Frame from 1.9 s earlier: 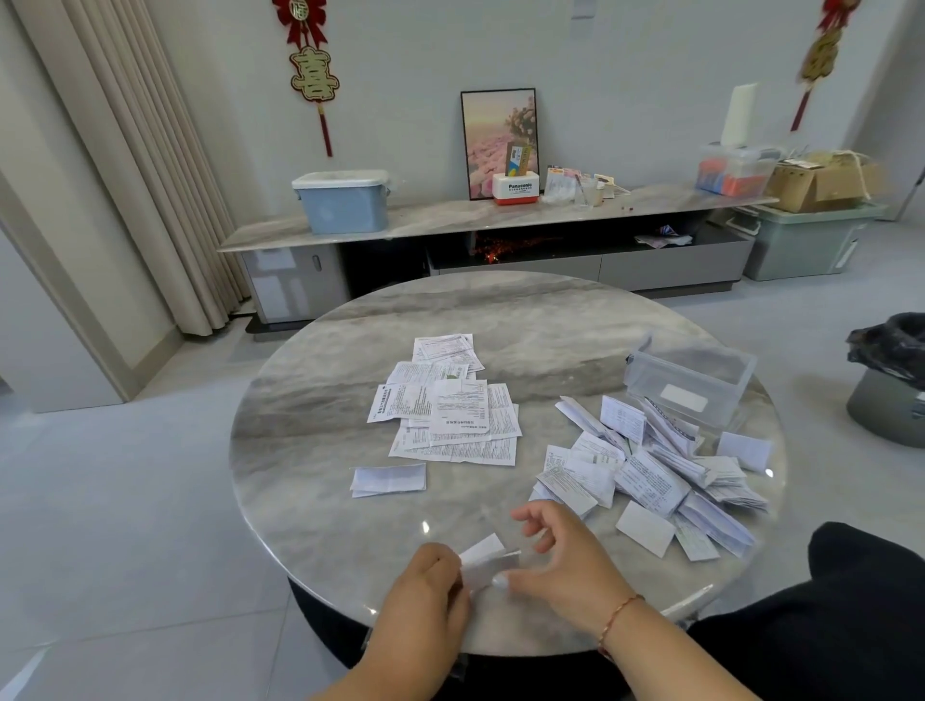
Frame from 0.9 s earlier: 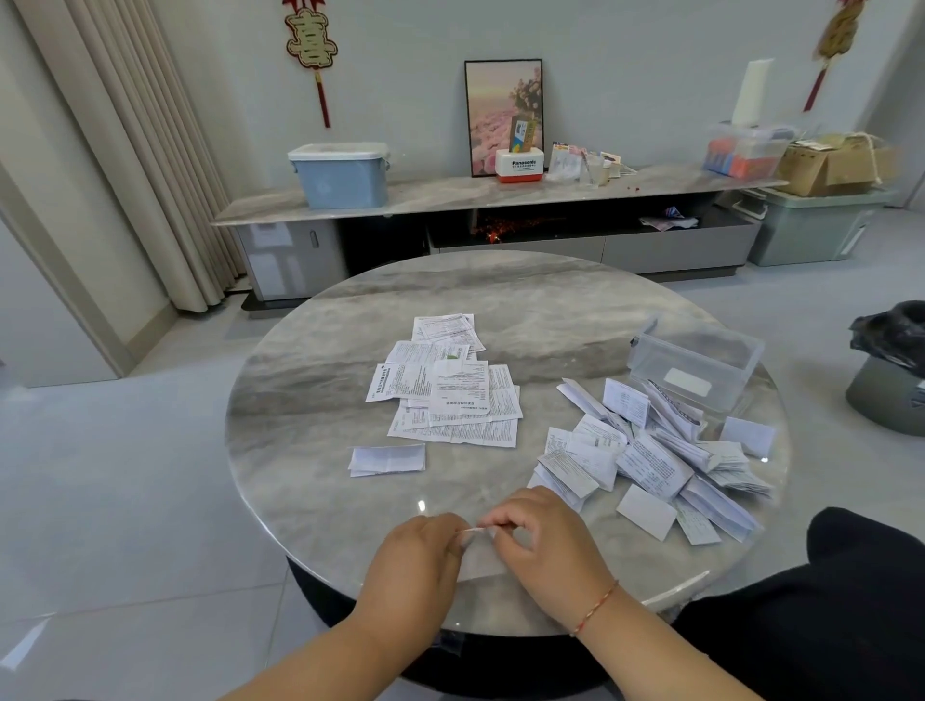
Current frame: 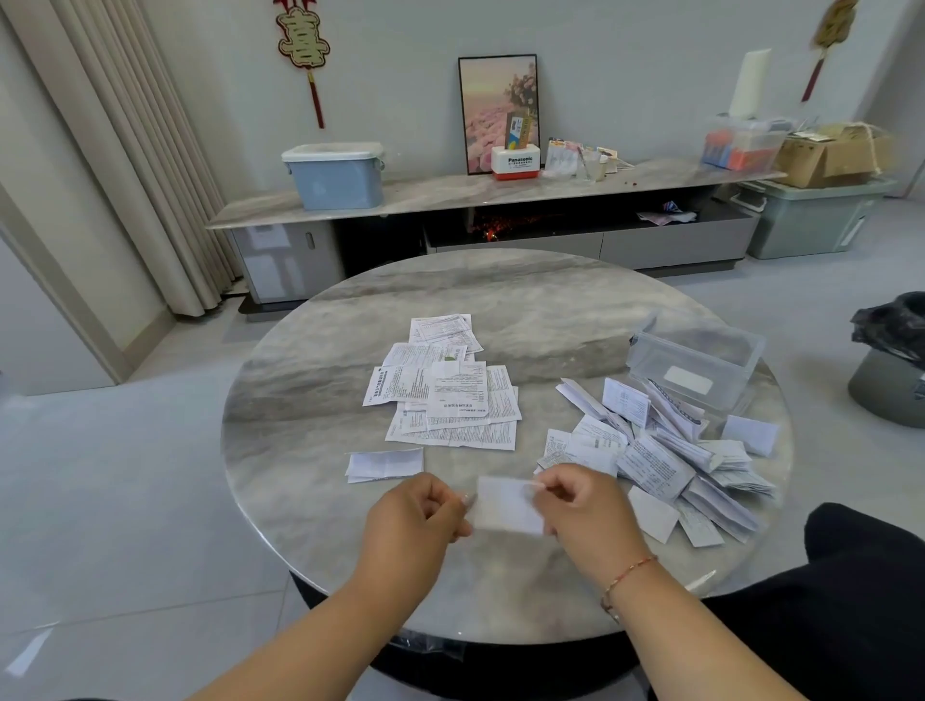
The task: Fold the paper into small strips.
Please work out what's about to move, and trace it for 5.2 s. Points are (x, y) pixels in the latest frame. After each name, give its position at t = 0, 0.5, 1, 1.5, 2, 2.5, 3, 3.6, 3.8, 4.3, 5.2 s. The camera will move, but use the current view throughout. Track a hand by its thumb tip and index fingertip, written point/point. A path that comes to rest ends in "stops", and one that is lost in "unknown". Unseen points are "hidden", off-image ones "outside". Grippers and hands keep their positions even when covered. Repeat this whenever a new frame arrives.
small white paper slip: (507, 506) (595, 462) (599, 467) (602, 473) (602, 473) (602, 473) (602, 473) (602, 473) (602, 473) (602, 473) hidden
square leaflet with blank back: (457, 393) (457, 393) (457, 372) (478, 454) (499, 514) (497, 537) (489, 542) stops
long creased leaflet with blank back: (384, 464) (384, 464) (384, 464) (384, 464) (384, 464) (384, 464) (384, 464) (384, 464) (396, 445) (422, 443) (477, 494)
left hand: (468, 491)/(456, 515) (464, 449)/(465, 452) (455, 403)/(449, 396) (419, 522)/(445, 514) (456, 588)/(473, 528) (481, 588)/(483, 583) (485, 566)/(456, 552) (389, 439)/(366, 402) (397, 453)/(373, 399) (421, 431)/(415, 442) (465, 458)/(471, 476)
right hand: (528, 490)/(531, 500) (615, 439)/(631, 433) (584, 434)/(594, 417) (517, 507)/(517, 463) (512, 523)/(516, 513) (511, 543)/(524, 520) (490, 545)/(515, 530) (505, 512)/(523, 498) (514, 501)/(524, 491) (506, 490)/(510, 485) (530, 454)/(508, 451)

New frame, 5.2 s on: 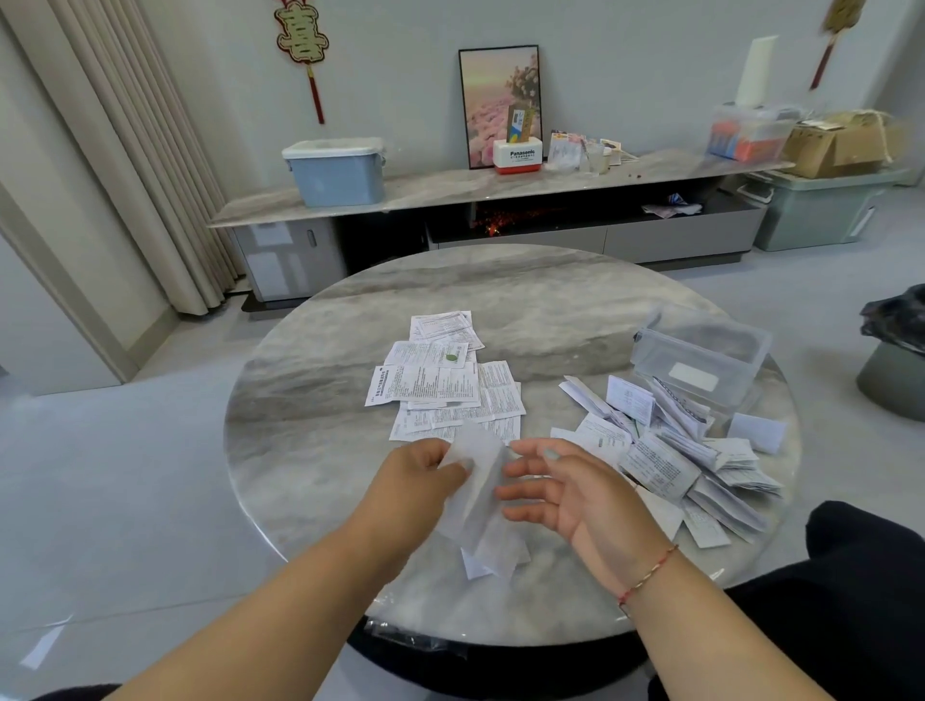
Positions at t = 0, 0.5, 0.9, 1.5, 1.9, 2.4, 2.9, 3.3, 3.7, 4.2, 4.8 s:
long creased leaflet with blank back: (478, 499) (501, 506) (486, 506) (503, 513) (496, 464) (473, 550) (466, 520) (495, 479) (495, 491) (493, 508) (509, 512)
left hand: (466, 461)/(472, 479) (456, 454)/(471, 456) (459, 456)/(475, 473) (478, 521)/(491, 492) (487, 500)/(495, 468) (481, 532)/(510, 507) (480, 520)/(505, 502) (488, 484)/(463, 447) (482, 478)/(470, 452) (485, 492)/(484, 475) (493, 470)/(495, 494)
right hand: (532, 456)/(510, 453) (519, 488)/(517, 455) (534, 501)/(507, 474) (517, 485)/(515, 477) (529, 465)/(516, 451) (519, 559)/(491, 512) (498, 522)/(512, 518) (516, 473)/(538, 447) (505, 498)/(511, 444) (495, 503)/(501, 482) (511, 491)/(506, 473)

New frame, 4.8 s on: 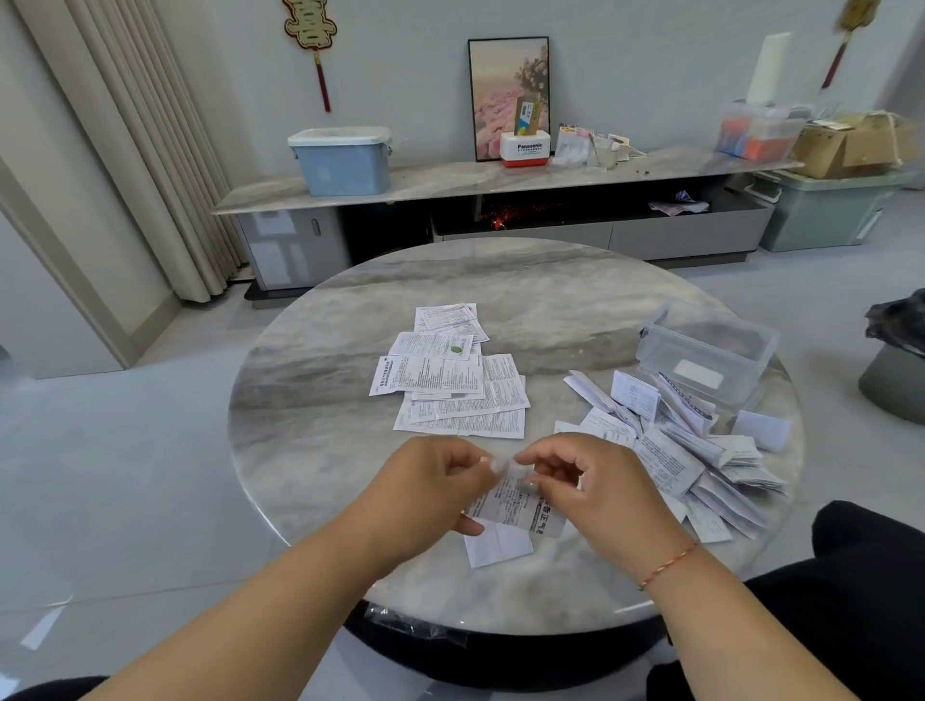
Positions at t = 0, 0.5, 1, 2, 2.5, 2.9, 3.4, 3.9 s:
square leaflet with blank back: (497, 543) (497, 543) (497, 543) (497, 543) (497, 543) (497, 543) (486, 517) (490, 498)
long creased leaflet with blank back: (516, 502) (489, 476) (494, 465) (467, 454) (480, 459) stops
narrow leaflet with bold heading: (426, 374) (426, 374) (426, 374) (426, 374) (426, 374) (429, 368) (430, 368) (449, 416)
left hand: (501, 460)/(501, 483) (462, 432)/(438, 472) (450, 455)/(457, 440) (447, 471)/(444, 463) (429, 429)/(410, 418) (464, 393)/(439, 364) (435, 375)/(443, 389) (405, 440)/(425, 434)
right hand: (517, 481)/(514, 463) (499, 499)/(503, 463) (514, 490)/(538, 492) (550, 477)/(559, 447) (553, 469)/(548, 452) (537, 460)/(537, 445) (496, 536)/(489, 521) (509, 504)/(527, 437)

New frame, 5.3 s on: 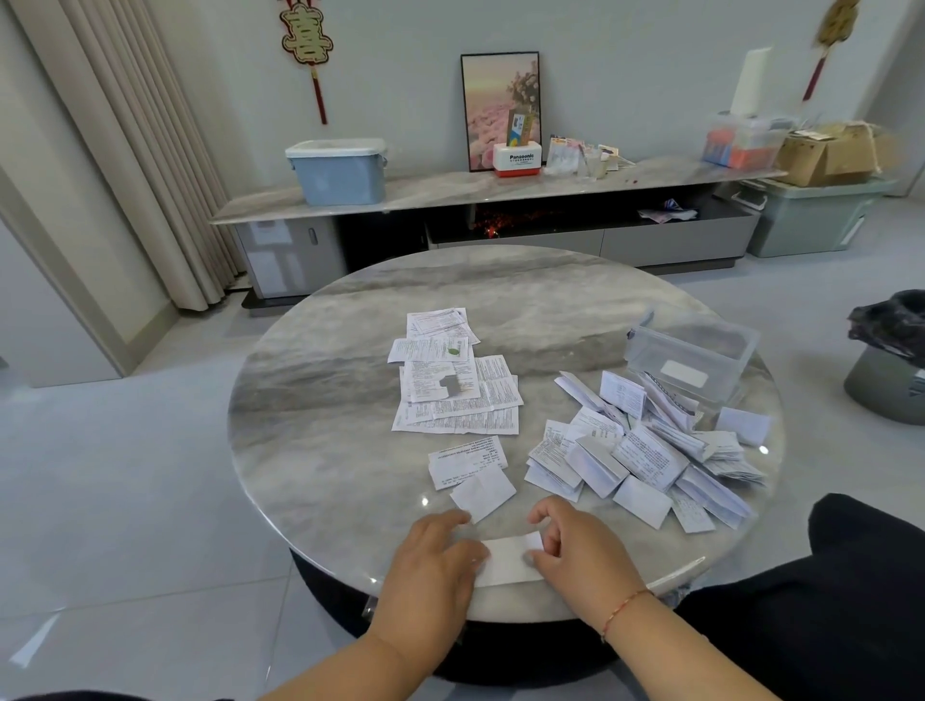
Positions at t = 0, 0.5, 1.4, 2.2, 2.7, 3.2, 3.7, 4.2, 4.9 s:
narrow leaflet with bold heading: (506, 559) (491, 566) (462, 452) (450, 456) stops
leaflet with grey picture: (442, 379) (442, 379) (442, 379) (440, 375) (448, 394) (510, 541) (520, 567) (517, 557) (486, 480)
left hand: (480, 566)/(488, 555) (479, 564)/(485, 573) (440, 449)/(412, 446) (401, 391)/(406, 397) (421, 411)/(423, 416) (492, 561)/(482, 505) (514, 647)/(500, 562) (507, 561)/(482, 548) (466, 483)/(456, 475)
right hand: (523, 548)/(527, 523) (499, 568)/(499, 573) (524, 497)/(522, 509) (506, 484)/(500, 488) (525, 485)/(518, 461) (532, 572)/(549, 568) (536, 575)/(548, 505) (531, 554)/(531, 513) (536, 515)/(546, 490)

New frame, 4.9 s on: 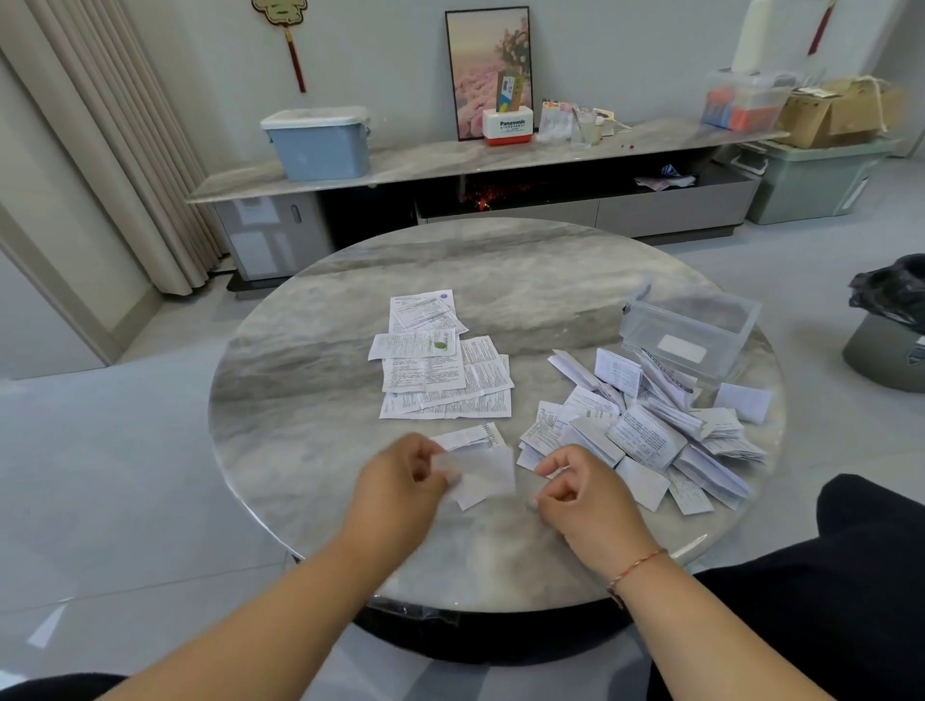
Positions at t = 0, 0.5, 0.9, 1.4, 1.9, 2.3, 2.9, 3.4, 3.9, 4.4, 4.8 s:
leaflet with grey picture: (476, 467) (457, 444) stops
large leaflet with blue logo: (423, 366) (423, 366) (423, 366) (423, 338) (429, 341) (500, 520) (499, 528) (507, 554) (506, 510) (501, 551) (497, 547)
left hand: (455, 471)/(443, 464) (448, 438)/(420, 433) (421, 383)/(403, 369) (394, 358)/(394, 375) (392, 338)/(396, 343) (481, 580)/(496, 577) (497, 642)/(483, 547) (465, 607)/(474, 577) (467, 558)/(457, 498) (492, 576)/(494, 553) (498, 546)/(466, 512)
right hand: (528, 501)/(538, 476) (524, 496)/(523, 481) (519, 492)/(517, 475) (512, 490)/(506, 477) (519, 479)/(519, 460) (527, 535)/(531, 524) (537, 550)/(540, 504) (531, 580)/(524, 545) (533, 524)/(544, 471) (526, 601)/(516, 541) (513, 549)/(516, 499)

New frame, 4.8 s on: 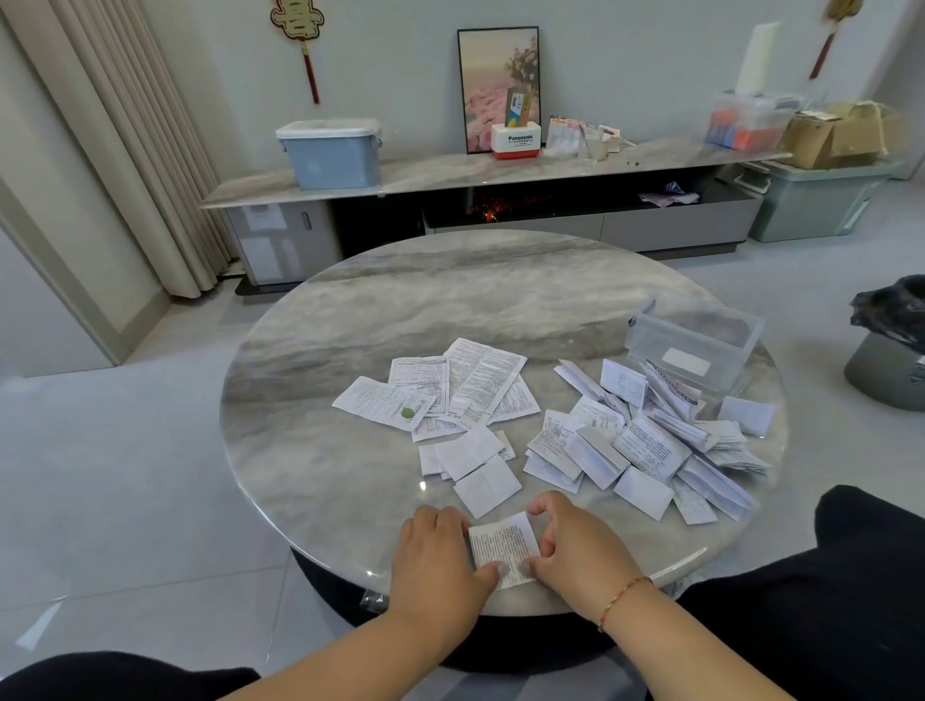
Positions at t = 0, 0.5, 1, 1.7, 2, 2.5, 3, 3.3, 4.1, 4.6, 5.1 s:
large leaflet with blue logo: (504, 551) (505, 545) (497, 508) (499, 492) (495, 500) (493, 507) (528, 512) (527, 508) (541, 520) (514, 521) (527, 510)
left hand: (505, 551)/(474, 517) (487, 534)/(472, 516) (498, 518)/(511, 519) (498, 501)/(503, 494) (486, 502)/(463, 490) (467, 498)/(464, 516) (462, 443)/(450, 434) (407, 416)/(388, 403) (525, 496)/(513, 504) (510, 488)/(505, 506) (524, 489)/(524, 506)
right hand: (519, 555)/(523, 505) (512, 545)/(523, 528) (515, 506)/(514, 497) (514, 494)/(523, 509) (515, 495)/(532, 485) (508, 483)/(510, 491) (534, 492)/(545, 486) (535, 502)/(562, 483) (535, 501)/(543, 510) (528, 510)/(524, 519) (524, 494)/(530, 508)

